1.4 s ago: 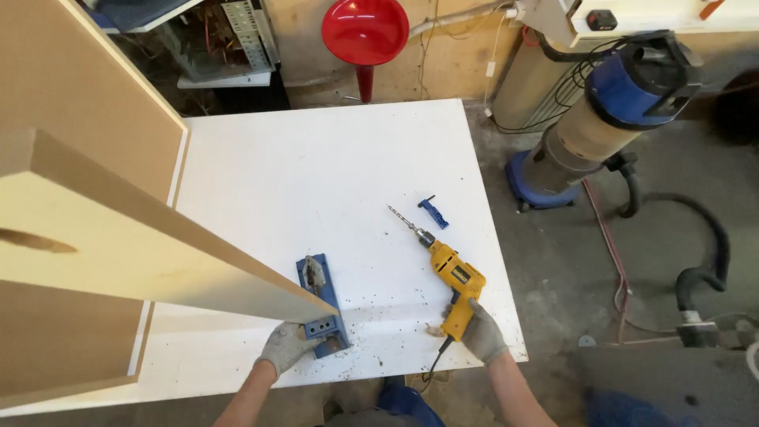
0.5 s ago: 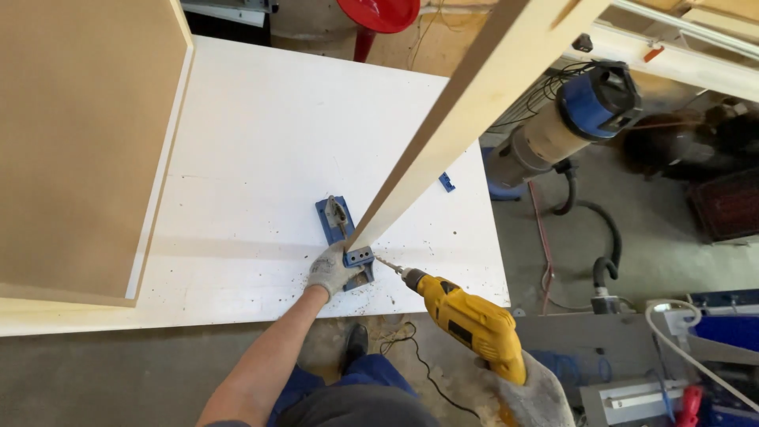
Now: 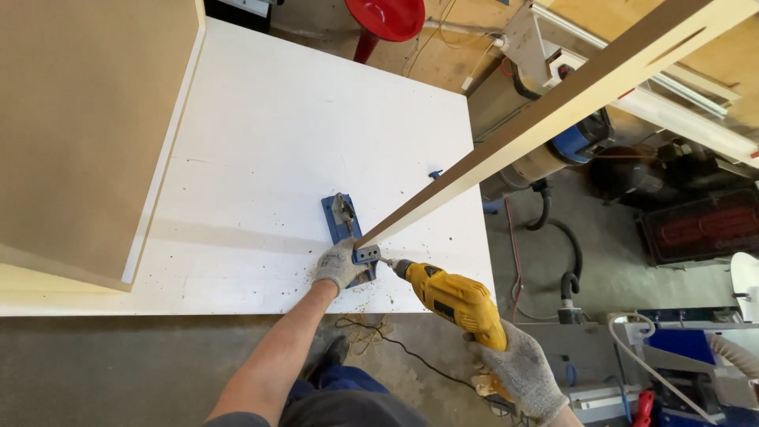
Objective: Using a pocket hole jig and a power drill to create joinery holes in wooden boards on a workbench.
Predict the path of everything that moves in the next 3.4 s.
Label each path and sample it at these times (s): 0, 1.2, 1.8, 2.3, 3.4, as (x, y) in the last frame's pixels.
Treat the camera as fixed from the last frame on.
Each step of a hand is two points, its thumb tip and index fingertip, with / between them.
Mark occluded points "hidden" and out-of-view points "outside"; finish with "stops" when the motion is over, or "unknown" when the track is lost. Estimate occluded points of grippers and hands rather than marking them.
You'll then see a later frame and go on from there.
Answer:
yellow corded power drill: (453, 300) (426, 274) (419, 269) (441, 268) (473, 219)
long narrow wooden board: (522, 133) (522, 133) (522, 133) (522, 133) (511, 86)
left hand: (370, 262)/(360, 248) (369, 267)/(361, 247) (371, 266)/(362, 246) (374, 257)/(361, 248) (418, 203)/(369, 180)
right hand: (467, 342)/(473, 340) (444, 313)/(455, 321) (437, 309)/(437, 302) (463, 310)/(468, 307) (463, 244)/(451, 240)

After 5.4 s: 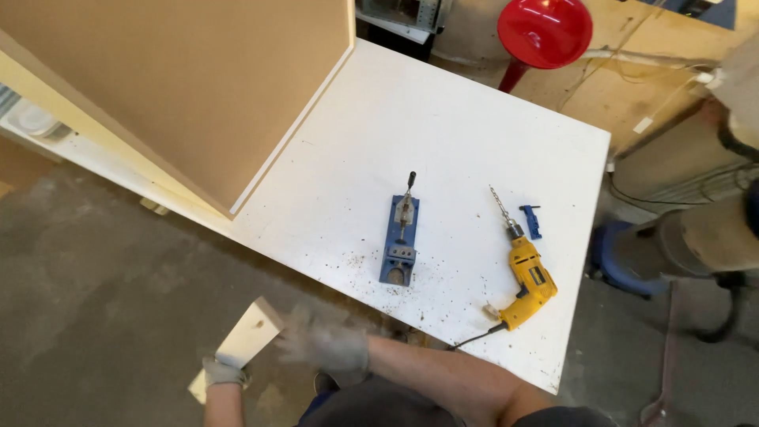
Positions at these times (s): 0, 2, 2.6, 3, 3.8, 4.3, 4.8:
long narrow wooden board: (238, 349) (111, 277) (300, 245) (276, 251) (269, 260) stops
left hand: (206, 348)/(224, 339) (192, 285)/(109, 294) (300, 260)/(304, 239) (289, 262)/(294, 246) (357, 284)/(371, 256) (362, 282)/(374, 260) (363, 283)/(378, 265)
right hand: (302, 315)/(262, 330) (414, 241)/(406, 244) (456, 240)/(460, 209) (431, 263)/(432, 254) (417, 271)/(413, 262) (414, 273)/(410, 265) (393, 241)/(385, 239)

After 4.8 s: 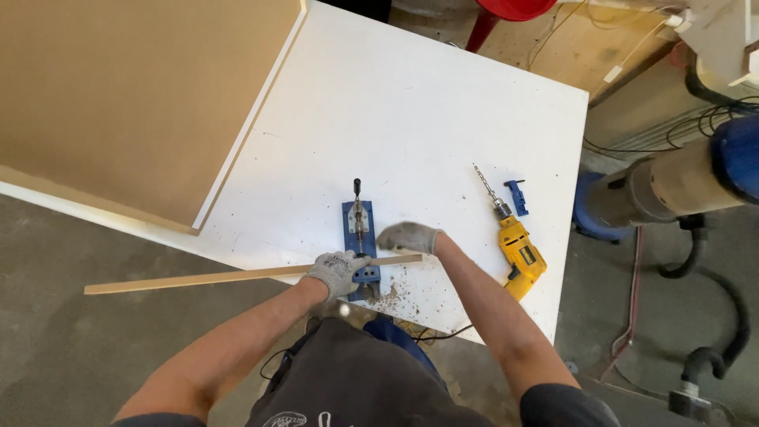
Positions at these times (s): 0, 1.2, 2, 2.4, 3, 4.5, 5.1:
yellow corded power drill: (522, 251) (523, 252) (471, 347) (450, 340) (424, 312) (424, 299) (548, 297)
long narrow wooden board: (255, 274) (274, 270) stops
left hand: (357, 284)/(369, 262) (372, 271)/(382, 246) (382, 268)/(392, 245) (384, 268)/(395, 245) (383, 269)/(396, 246) (386, 263)/(397, 244) (391, 260)/(399, 234)
right hand: (383, 239)/(374, 234) (525, 270)/(509, 265) (479, 400)/(496, 390) (464, 391)/(474, 391) (446, 363)/(455, 367) (462, 349)/(473, 348) (546, 318)/(538, 319)

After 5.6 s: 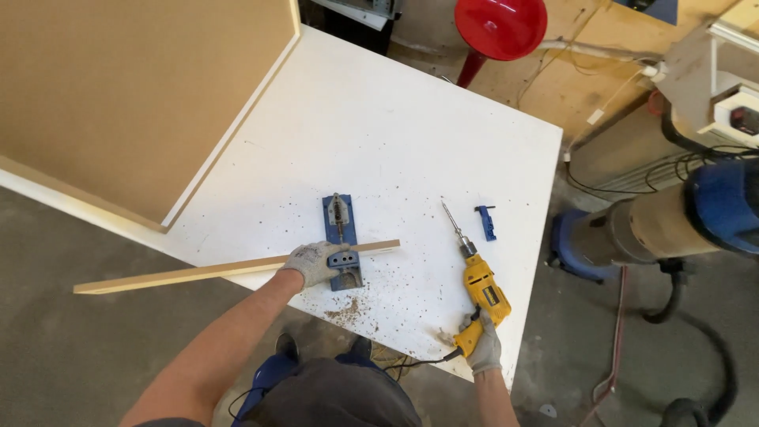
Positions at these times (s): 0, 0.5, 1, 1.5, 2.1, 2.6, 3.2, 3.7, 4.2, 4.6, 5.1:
yellow corded power drill: (485, 292) (475, 282) (475, 282) (475, 282) (475, 282) (475, 282) (479, 285) (472, 317) stops
long narrow wooden board: (241, 267) (241, 267) (239, 270) (268, 259) (283, 264) (298, 265) (304, 263) (324, 236) (345, 228) (371, 223) (365, 227)
blue pocket hole jig with toggle clamp: (343, 242) (343, 242) (343, 242) (343, 242) (312, 253) (321, 251) (311, 248) (316, 226) stops
left hand: (339, 269)/(348, 245) (338, 269)/(350, 245) (335, 269)/(350, 248) (332, 269)/(343, 247) (297, 283)/(307, 258) (311, 283)/(320, 264) (305, 281)/(313, 261) (320, 253)/(322, 233) stops
right hand: (483, 309)/(480, 311) (366, 240)/(371, 223) (359, 218)/(348, 206) (395, 256)/(388, 248) (412, 266)/(404, 258) (412, 273)/(399, 263) (463, 305)/(498, 286) (393, 265)/(398, 245) (358, 226)/(347, 220) (390, 219)/(382, 212) (488, 232)/(496, 230)

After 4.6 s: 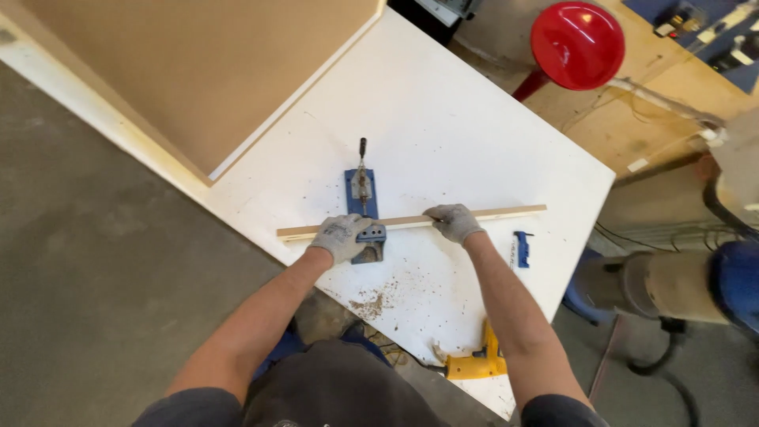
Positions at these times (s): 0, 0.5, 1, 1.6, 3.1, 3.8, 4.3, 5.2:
long narrow wooden board: (412, 222) (410, 221) (410, 220) (413, 220) (414, 222) (436, 222) stops
small blue plastic gauge with hex key: (522, 249) (526, 248) (461, 254) (479, 230) (474, 230) (488, 229) stops
left hand: (365, 244)/(372, 224) (363, 244)/(368, 224) (362, 243)/(367, 224) (363, 244)/(367, 224) (365, 244)/(372, 224) (328, 234)/(332, 223) (336, 225)/(336, 221) (357, 245)/(365, 223)
right hand: (435, 224)/(428, 214) (523, 257)/(530, 257) (472, 268)/(461, 266) (452, 250)/(461, 239) (480, 243)/(483, 247) (409, 228)/(406, 220) (383, 244)/(379, 218) (366, 181)/(375, 156)

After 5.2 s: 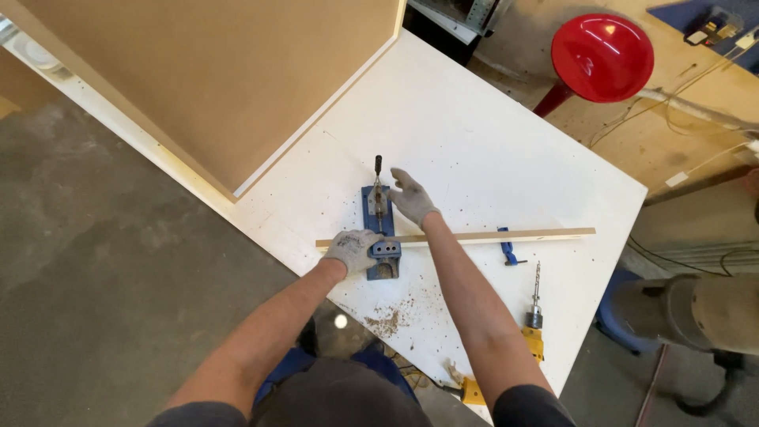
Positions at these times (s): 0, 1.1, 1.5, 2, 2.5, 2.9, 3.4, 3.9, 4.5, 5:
yellow corded power drill: (534, 348) (534, 348) (545, 371) (519, 411) (402, 319) (359, 279) (361, 258) (368, 248) (388, 243) (396, 252)
left hand: (375, 259)/(383, 238) (380, 257)/(384, 234) (382, 259)/(386, 234) (391, 263)/(394, 241) (395, 259)/(401, 238) stops
right hand: (385, 195)/(394, 171) (542, 421)/(522, 402) (519, 374)/(524, 365) outside (457, 375)/(469, 375) (437, 350)/(450, 353) (427, 328)/(440, 332) (432, 325)/(439, 333) (434, 325)/(436, 325) (436, 330)/(439, 332)

